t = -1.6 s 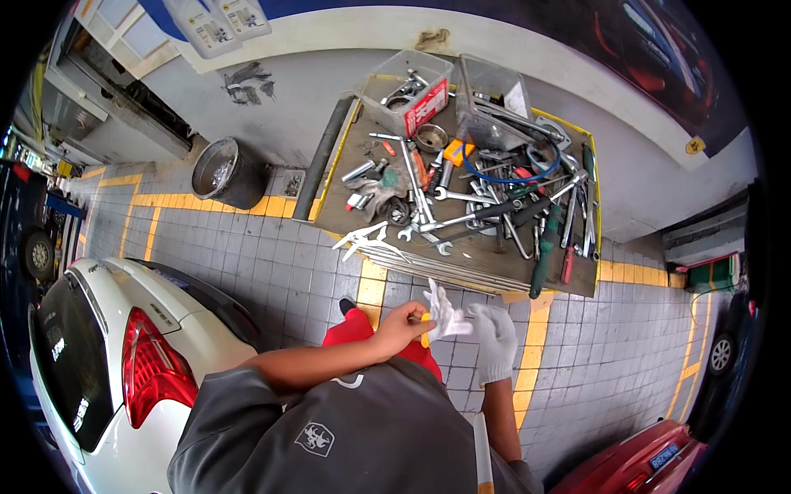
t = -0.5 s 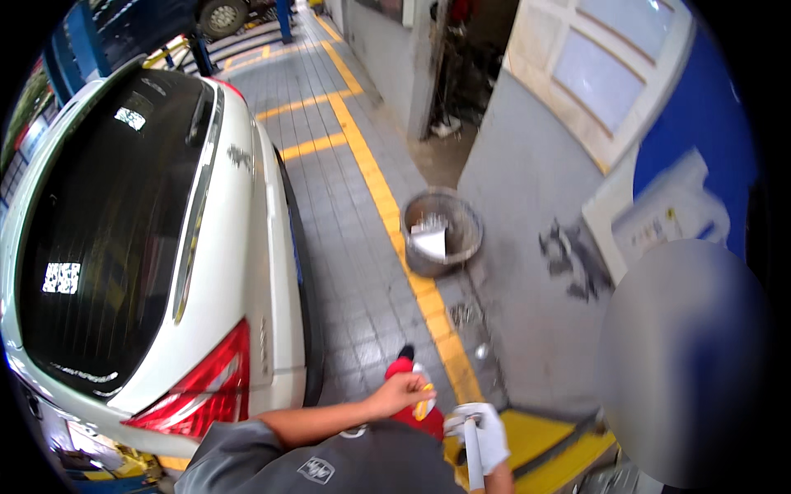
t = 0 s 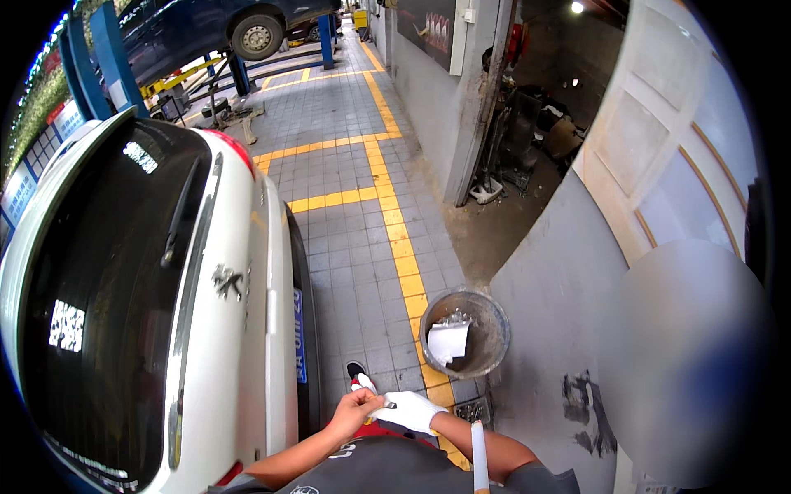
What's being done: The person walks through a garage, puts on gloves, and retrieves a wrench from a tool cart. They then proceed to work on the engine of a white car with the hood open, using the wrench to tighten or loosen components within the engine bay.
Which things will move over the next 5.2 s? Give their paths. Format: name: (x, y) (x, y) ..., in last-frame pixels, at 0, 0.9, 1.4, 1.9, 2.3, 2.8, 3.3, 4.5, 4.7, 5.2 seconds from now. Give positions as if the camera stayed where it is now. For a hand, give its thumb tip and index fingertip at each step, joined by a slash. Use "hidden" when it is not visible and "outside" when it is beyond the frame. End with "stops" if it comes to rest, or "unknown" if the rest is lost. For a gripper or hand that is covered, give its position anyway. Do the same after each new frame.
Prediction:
left hand: (382, 399)/(375, 408) (436, 181)/(438, 173) (500, 191)/(498, 197) (510, 203)/(510, 210) (473, 246)/(473, 257) (394, 327)/(395, 344) (392, 457)/(384, 472) unknown
right hand: (376, 416)/(385, 414) (428, 192)/(425, 198) (488, 189)/(481, 196) (499, 183)/(491, 189) (476, 197)/(465, 199) (415, 266)/(406, 261) (358, 414)/(358, 412) outside outside unknown

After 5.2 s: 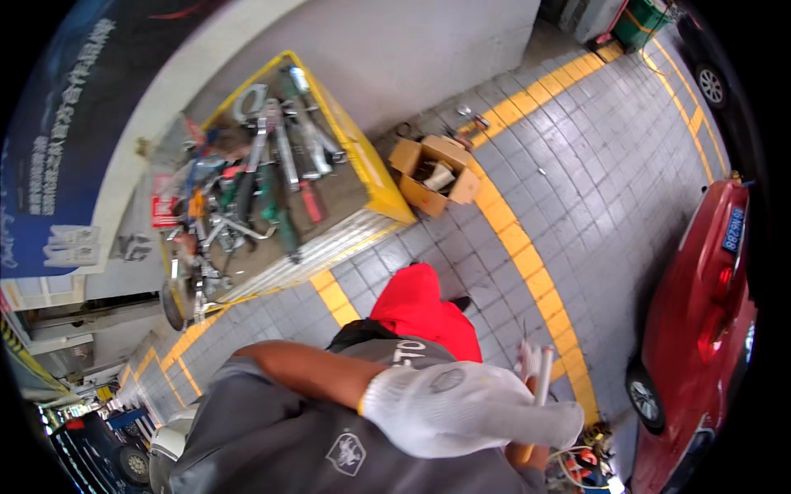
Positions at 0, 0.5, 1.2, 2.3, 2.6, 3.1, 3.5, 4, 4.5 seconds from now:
ratchet wrench with black handle: (524, 366) (561, 229) (517, 179) (530, 178) (529, 182) (532, 187) (552, 173) (557, 161) hidden
long steel socket extension bar: (524, 333) (538, 202) (494, 178) (509, 172) (506, 178) (508, 185) (518, 166) (513, 158) hidden
stainless steel bowl: hidden (442, 78) (440, 183) (465, 207) (461, 205) (443, 188) (436, 180) (436, 180) hidden
crumpled white cloth: (439, 177) (439, 177) (439, 177) (467, 220) (459, 216) (434, 196) (432, 168) (432, 168) hidden
left hand: (504, 433)/(567, 420) (554, 133)/(560, 93) (428, 183)/(413, 175) (449, 227)/(454, 225) (443, 227)/(449, 223) (444, 202)/(431, 209) (470, 146)/(457, 136) (404, 283)/(396, 282) (254, 194)/(220, 186)
right hand: (523, 341)/(518, 347) (547, 216)/(545, 220) (509, 184)/(507, 186) (526, 178)/(524, 181) (523, 185)/(521, 187) (526, 192)/(523, 194) (539, 174)/(538, 177) (531, 163)/(526, 166) (506, 214)/(508, 216)

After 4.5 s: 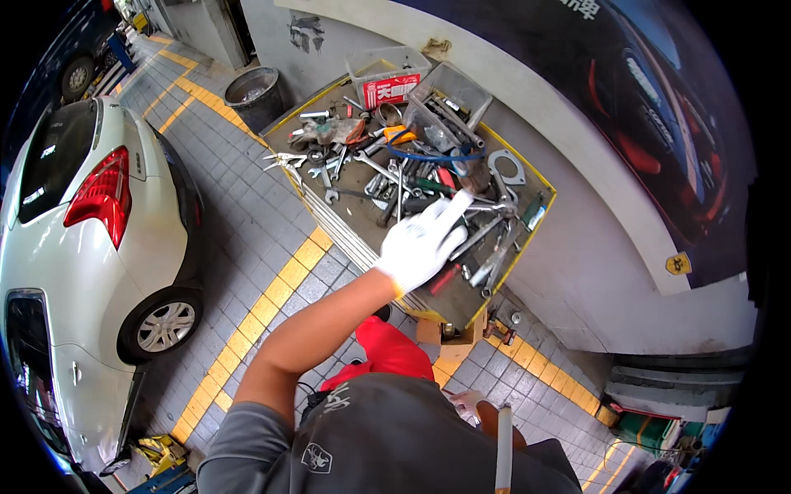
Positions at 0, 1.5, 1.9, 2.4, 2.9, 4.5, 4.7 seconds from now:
ratchet wrench with black handle: hidden hidden hidden (347, 172) (323, 126) (189, 245) (169, 282)
long steel socket extension bar: hidden hidden (353, 310) (309, 135) (257, 108) (153, 249) (138, 283)
left hand: (461, 237)/(463, 199) (285, 189)/(306, 190) (363, 140)/(374, 126) (323, 197)/(384, 163) (323, 108)/(347, 121) (169, 215)/(185, 215) (145, 249)/(163, 250)
right hand: (451, 397)/(449, 399) (370, 388)/(372, 398) (356, 343)/(358, 347) (353, 182)/(338, 187) (420, 90)/(412, 84) (253, 26)/(256, 32) (130, 133)/(121, 141)

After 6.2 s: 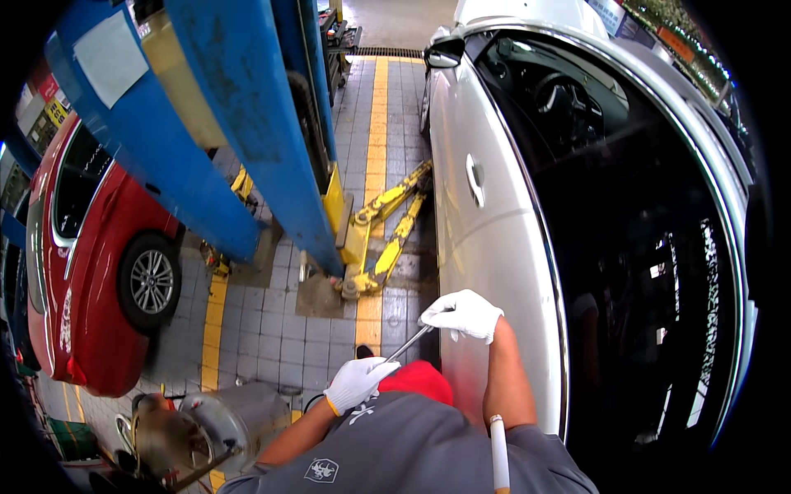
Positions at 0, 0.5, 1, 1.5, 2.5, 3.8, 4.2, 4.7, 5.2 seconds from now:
ratchet wrench with black handle: (368, 368) (370, 191) (357, 112) (340, 73) (386, 16) (491, 11) (513, 24) (526, 43) (532, 51)
long steel socket extension bar: (409, 343) (380, 158) (360, 89) (360, 64) (397, 11) (499, 11) (512, 23) (528, 41) (546, 63)
left hand: (393, 366)/(392, 373) (378, 180)/(385, 189) (364, 102)/(367, 108) (357, 67)/(355, 73) (392, 15)/(392, 19) (488, 10)/(490, 14) (520, 22)/(522, 26) (547, 53)/(551, 59) (547, 79)/(552, 86)
right hand: (426, 321)/(426, 322) (383, 137)/(393, 142) (357, 77)/(360, 79) (363, 57)/(367, 61) (401, 0)/(399, 8) (497, 11)/(499, 13) (519, 25)/(519, 27) (533, 45)/(533, 46) (538, 52)/(538, 54)

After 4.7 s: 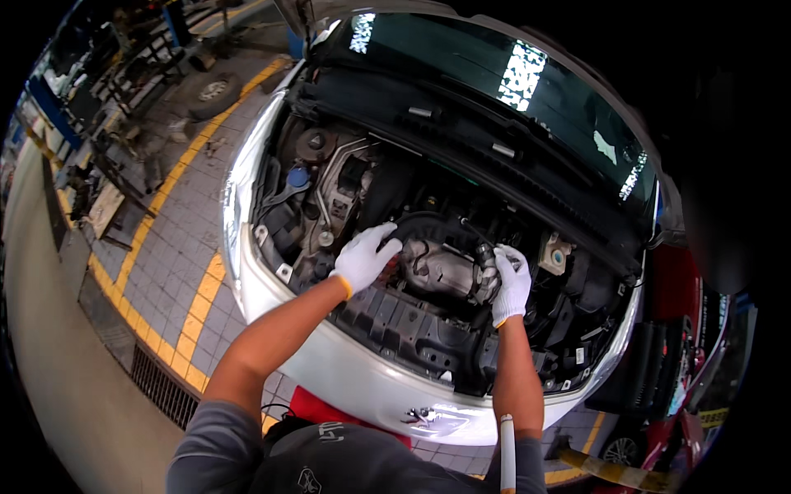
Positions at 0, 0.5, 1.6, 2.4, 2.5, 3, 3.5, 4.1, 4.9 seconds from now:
ratchet wrench with black handle: (494, 287) (473, 265) (443, 224) (430, 296) (434, 286) (416, 291) (412, 314) (422, 333) (472, 272)
long steel socket extension bar: (463, 314) (457, 204) (444, 188) (416, 204) (422, 222) (417, 243) (427, 253) (439, 281) (454, 216)
left hand: (398, 246)/(390, 227) (431, 204)/(424, 188) (439, 194)/(437, 191) (424, 192)/(432, 185) (428, 204)/(436, 196) (420, 221)/(428, 213) (421, 202)/(432, 199) (425, 190)/(423, 188) (430, 217)/(423, 223)
right hand: (499, 254)/(502, 248) (489, 226)/(491, 222) (458, 180)/(448, 178) (439, 272)/(433, 270) (447, 254)/(436, 253) (413, 262)/(406, 262) (415, 282)/(410, 278) (422, 309)/(417, 304) (455, 241)/(455, 240)

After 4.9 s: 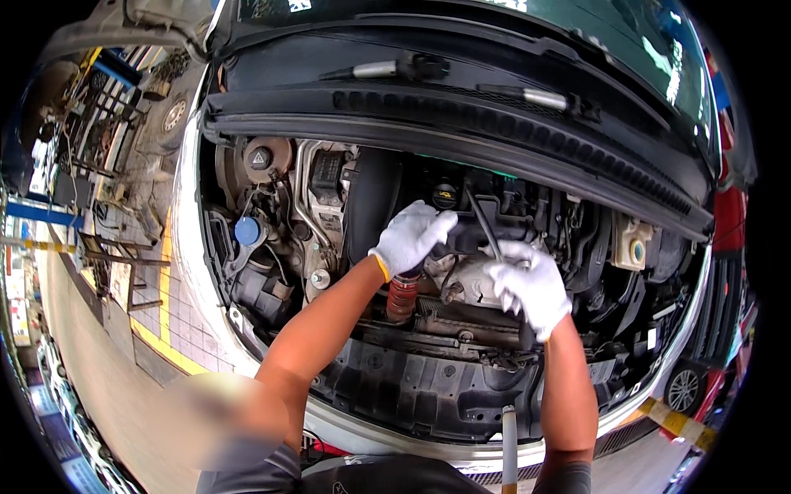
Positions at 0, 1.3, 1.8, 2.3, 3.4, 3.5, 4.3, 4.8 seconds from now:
ratchet wrench with black handle: (522, 311) (494, 253) (489, 305) (479, 317) (461, 321) (460, 322) (460, 323) (466, 265)
left hand: (447, 219)/(439, 225) (441, 162)/(435, 165) (430, 159)/(424, 159) (432, 164)/(427, 159) (433, 164)/(426, 156) (429, 163)/(422, 159) (435, 161)/(427, 153) (440, 163)/(431, 158)
right hand: (490, 270)/(490, 258) (473, 183)/(472, 181) (489, 238)/(478, 232) (476, 260)/(466, 256) (444, 270)/(435, 282) (444, 273)/(435, 283) (449, 275)/(437, 280) (468, 203)/(451, 214)

